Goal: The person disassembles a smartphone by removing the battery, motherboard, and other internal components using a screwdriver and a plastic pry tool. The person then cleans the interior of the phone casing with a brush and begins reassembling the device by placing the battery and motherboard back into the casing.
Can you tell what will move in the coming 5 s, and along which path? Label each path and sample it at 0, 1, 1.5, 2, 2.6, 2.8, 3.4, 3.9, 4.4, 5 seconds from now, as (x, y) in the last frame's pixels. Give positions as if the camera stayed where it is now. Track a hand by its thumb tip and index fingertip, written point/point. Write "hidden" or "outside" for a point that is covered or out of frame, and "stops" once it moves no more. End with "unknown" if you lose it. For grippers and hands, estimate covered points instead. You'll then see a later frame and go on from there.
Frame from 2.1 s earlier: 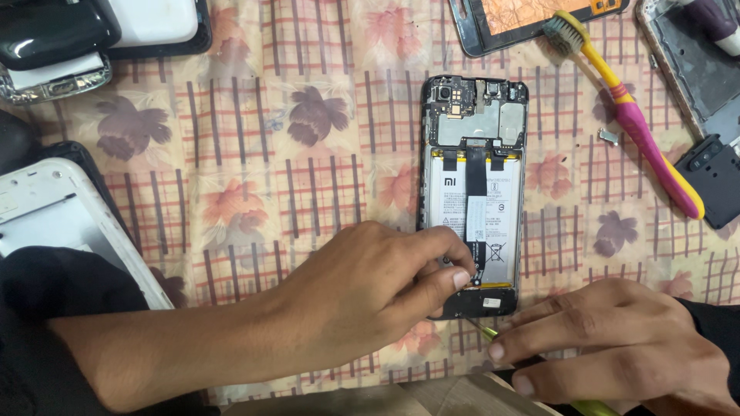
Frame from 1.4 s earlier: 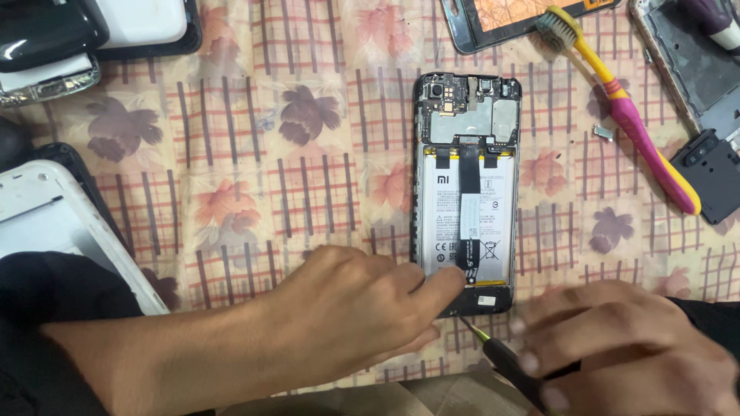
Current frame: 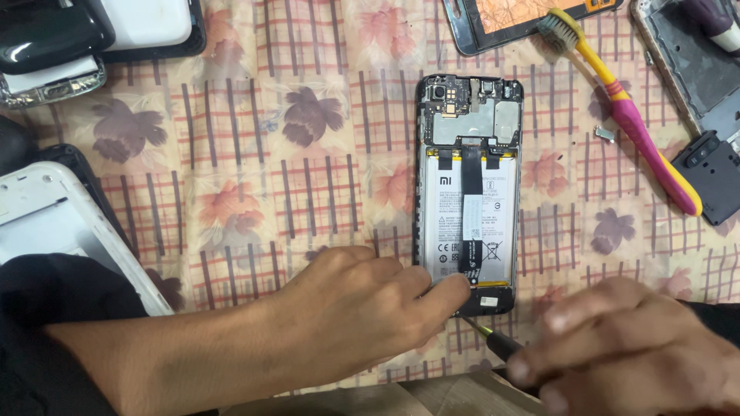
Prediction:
green and black screwdriver: (515, 356) (512, 352) (532, 377) (530, 372) (557, 362) (563, 367) (559, 367) (554, 352) (558, 361) (538, 350)
left hand: (425, 327)/(425, 296) (421, 315)/(428, 293) (424, 314)/(424, 300) (432, 325)/(434, 299) (402, 287)/(412, 273) (418, 291)/(425, 268) (406, 273)/(414, 261) (292, 283)/(304, 273) (404, 339)/(428, 291) (408, 333)/(433, 298)
right hand: (576, 391)/(578, 388) (550, 399)/(569, 394) (562, 400)/(570, 387) (591, 409)/(598, 396) (550, 368)/(588, 376) (548, 371)/(576, 371) (544, 381)/(583, 377) (543, 383)/(573, 368) (598, 400)/(610, 381) (531, 403)/(523, 384)

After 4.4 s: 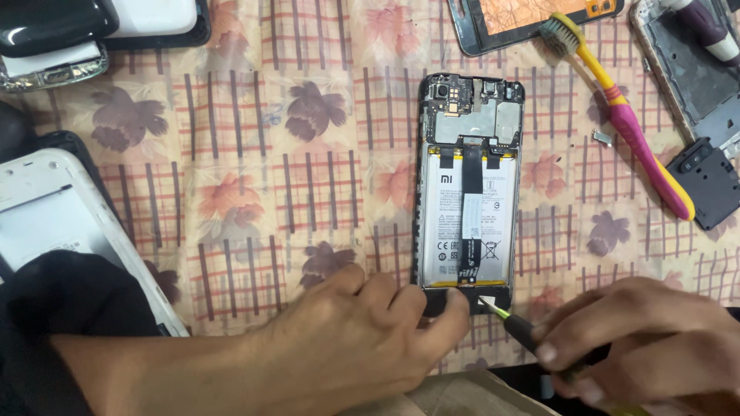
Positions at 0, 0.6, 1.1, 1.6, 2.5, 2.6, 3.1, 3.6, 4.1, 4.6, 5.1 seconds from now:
green and black screwdriver: (560, 363) (546, 352) (564, 360) (588, 366) (528, 322) (523, 318) (499, 301) (505, 281) (498, 276) (518, 287) (535, 258)
black speaker module: (465, 300) (465, 300) (465, 300) (465, 300) (465, 300) (465, 300) (465, 300) (465, 300) (466, 304) (468, 316) (455, 284)
left hand: (405, 338)/(431, 291) (409, 332)/(435, 297) (399, 326)/(422, 304) (391, 323)/(440, 296) (395, 323)/(406, 304) (394, 317)/(402, 305) (398, 312)/(401, 296) (401, 310)/(404, 303) (402, 305)/(403, 297) (427, 330)/(413, 294) (387, 277)/(372, 272)
right hand: (598, 402)/(612, 384) (537, 405)/(531, 387) (638, 393)/(597, 373) (565, 374)/(548, 346) (493, 350)/(487, 283) (487, 346)/(476, 283) (475, 337)/(459, 266) (481, 330)/(478, 271) (487, 326)/(492, 280) (498, 337)/(507, 293) (496, 300)/(501, 258)

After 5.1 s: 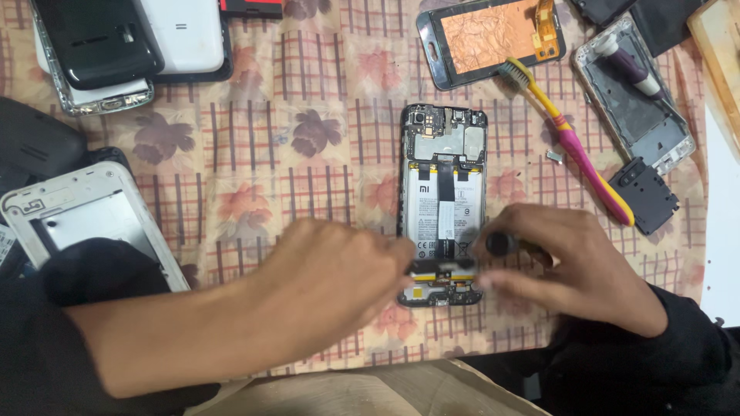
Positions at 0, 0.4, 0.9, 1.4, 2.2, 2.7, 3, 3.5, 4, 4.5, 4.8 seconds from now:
green and black screwdriver: (515, 246) (497, 235) (492, 291) (494, 307) (495, 302) (480, 305) (472, 322) (554, 188) (504, 167) (490, 163) (468, 165)
black speaker module: (442, 267) (329, 155) (342, 153) (321, 148) stops
small black charging board: (458, 297) (458, 297) (458, 297) hidden hidden hidden hidden (541, 202) stops
left hand: (381, 265)/(367, 262) (314, 160)/(253, 183) (334, 191)/(272, 163) (397, 307)/(404, 271) (410, 293)/(403, 271) (411, 303)/(406, 276) (410, 303)/(403, 279) (408, 300)/(407, 271) (411, 302)/(408, 273) (402, 305)/(403, 278) (403, 307)/(401, 280)
right hand: (481, 286)/(485, 248) (487, 246)/(478, 222) (488, 300)/(476, 276) (468, 292)/(471, 275) (477, 301)/(459, 272) (472, 308)/(453, 278) (467, 328)/(452, 291) (523, 204)/(540, 187) (471, 190)/(475, 156) (472, 186)/(470, 155) (454, 186)/(459, 151)

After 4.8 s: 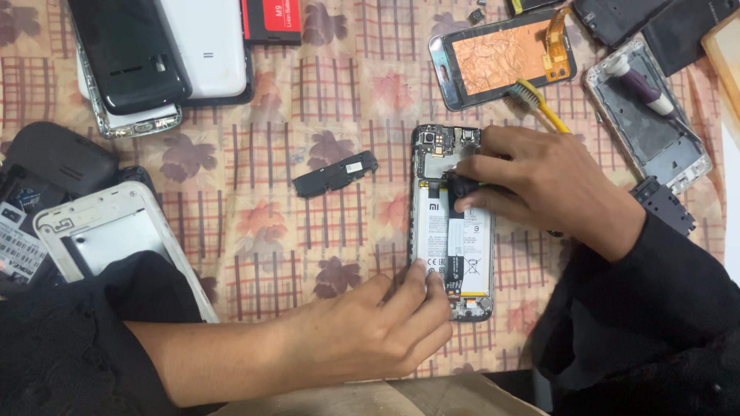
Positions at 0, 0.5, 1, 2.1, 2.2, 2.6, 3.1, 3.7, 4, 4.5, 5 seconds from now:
green and black screwdriver: (480, 185) (477, 187) (486, 183) (680, 165) (639, 171) (604, 160) (596, 175) (594, 181) (569, 211) (579, 166) (486, 258)
phone motherboard: (446, 153) (446, 153) (446, 153) (446, 153) (446, 153) (446, 153) (446, 153) (446, 153) (460, 152) (372, 239) (372, 238)
black ribbon cable: (456, 236) (456, 236) (456, 236) (456, 236) (456, 236) (456, 236) (456, 236) (456, 236) (456, 236) (448, 245) (453, 252)
left hand: (417, 327)/(414, 300) (417, 331)/(414, 302) (420, 327)/(415, 305) (420, 326)/(413, 302) (420, 324)/(425, 300) (412, 319)/(432, 288) (415, 313)/(425, 289) (415, 307)/(424, 286) (416, 309)/(422, 287) (409, 303)/(423, 287) (405, 306)/(424, 288)
right hand: (467, 205)/(471, 171) (465, 205)/(471, 174) (461, 215)/(473, 176) (697, 110)/(603, 140) (706, 134)/(563, 178) (617, 123)/(550, 155) (599, 134)/(545, 158) (565, 160)/(539, 148) (549, 228)/(503, 191) (544, 192)/(520, 136) (446, 277)/(455, 250)

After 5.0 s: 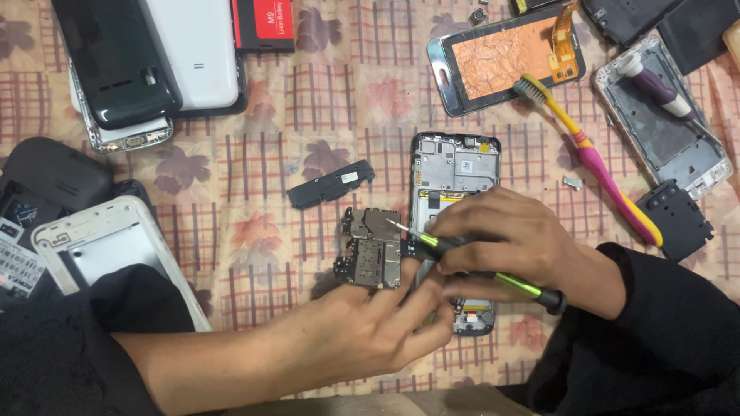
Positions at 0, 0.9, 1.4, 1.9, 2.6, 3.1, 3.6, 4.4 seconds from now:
green and black screwdriver: (486, 268) (501, 272) (503, 285) (578, 188) (576, 105) (578, 74) stops
phone motherboard: (370, 247) (413, 230) (377, 199) (331, 71) (331, 91) stops
yellow and pink toothbrush: (591, 157) (591, 157) (591, 157) (591, 157) (591, 157) (581, 134) (566, 124) (531, 150)
black ribbon cable: (452, 261) (462, 272) (464, 277) (452, 247) (452, 247) (460, 247) (444, 357) (444, 357)
left hand: (404, 316)/(423, 298) (405, 255)/(387, 231) (396, 208)/(363, 192) (323, 67)/(318, 4) (350, 232)/(386, 167) (419, 352)/(444, 275) (405, 363)/(447, 314) (391, 406)/(444, 318)
right hand: (446, 286)/(455, 259) (456, 264)/(467, 250) (453, 248)/(477, 246) (533, 122)/(546, 117) (586, 95)/(583, 79) (571, 104)/(595, 102) (561, 123)/(556, 107) (545, 160)/(547, 151)

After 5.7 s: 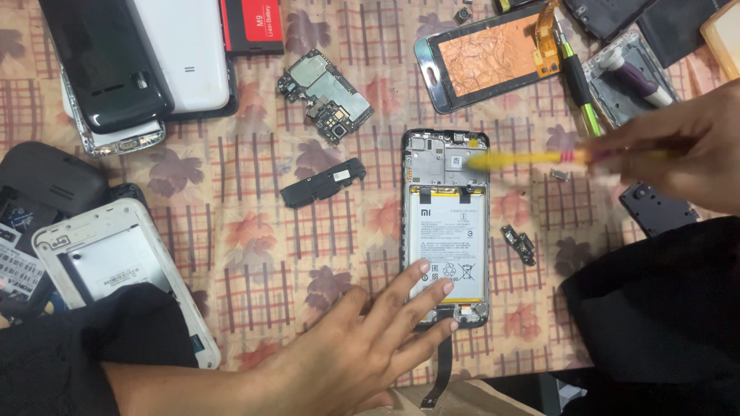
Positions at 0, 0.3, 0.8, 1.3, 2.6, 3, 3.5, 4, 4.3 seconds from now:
yellow and pink toothbrush: (584, 157) (583, 142) (558, 205) (503, 192) (706, 36) (522, 235) (539, 197) (563, 210) (577, 225)
white Mi battery: (446, 245) (446, 245) (446, 245) (444, 244) (626, 155) (614, 144) stops
left hand: (397, 403)/(443, 318) (397, 408)/(444, 318) (396, 410)/(446, 315) (407, 354)/(441, 313) (406, 372)/(434, 318) (396, 371)/(419, 328) (400, 363)/(417, 325) (392, 365)/(410, 333) (391, 352)/(407, 332)
right hand: (597, 156)/(588, 161) (599, 149)/(592, 142) (577, 197)/(565, 184) (481, 208)/(471, 179) (636, 84)/(636, 78) (510, 250)/(502, 232) (514, 223)/(518, 196) (547, 220)/(534, 210) (566, 233)/(561, 225)

